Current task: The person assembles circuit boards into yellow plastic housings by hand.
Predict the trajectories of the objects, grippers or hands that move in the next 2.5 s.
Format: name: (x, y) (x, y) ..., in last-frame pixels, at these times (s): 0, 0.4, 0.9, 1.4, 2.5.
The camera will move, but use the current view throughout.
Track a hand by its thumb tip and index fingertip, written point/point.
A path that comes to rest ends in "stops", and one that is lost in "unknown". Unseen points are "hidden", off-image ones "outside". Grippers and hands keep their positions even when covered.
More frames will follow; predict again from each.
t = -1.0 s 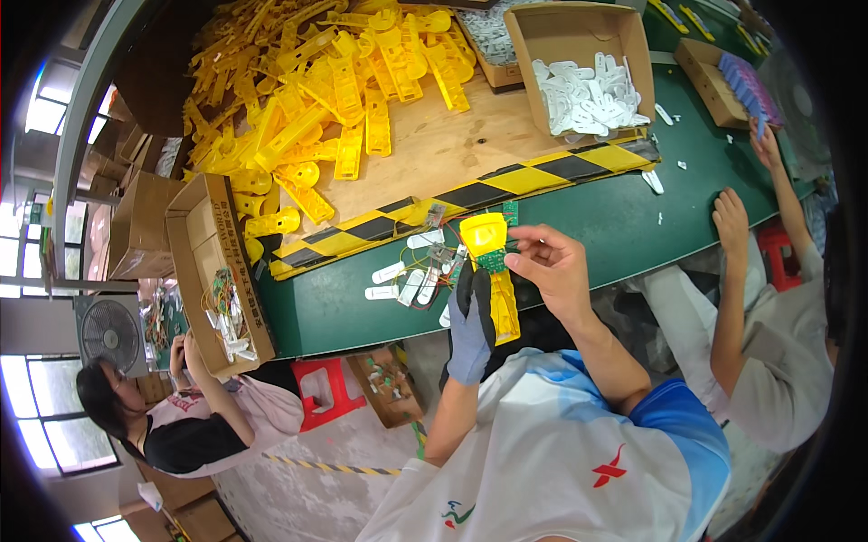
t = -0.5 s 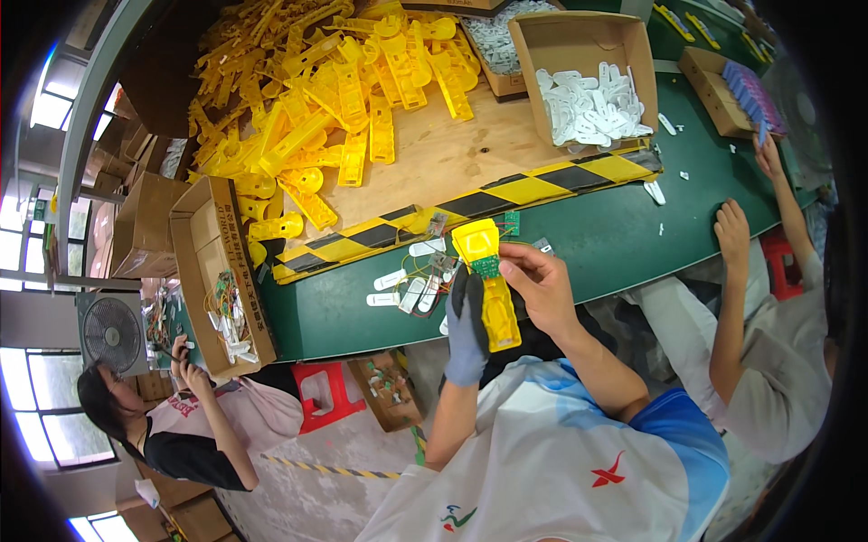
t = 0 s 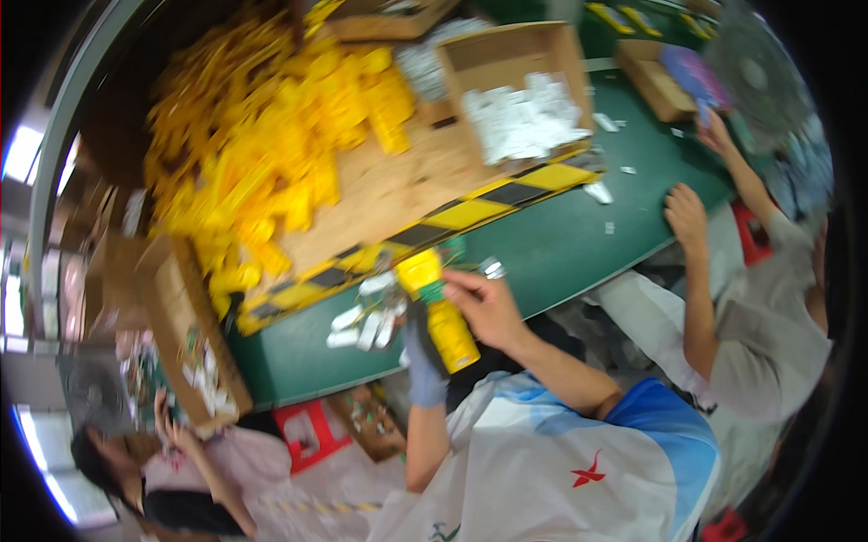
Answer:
yellow plastic housing with green circuit board: (437, 308) (438, 304) (447, 299) (465, 282) (475, 281)
small white oblong plastic piece: (595, 194) (595, 194) (579, 192) (474, 264) hidden
left hand: (412, 312)/(422, 298) (426, 301)/(423, 284) (436, 290)/(423, 264) (458, 283)/(449, 262) (473, 281)/(462, 259)
right hand: (441, 293)/(435, 277) (470, 279)/(463, 256) (589, 195)/(595, 194) (485, 270)/(482, 261) (493, 287)/(484, 255)

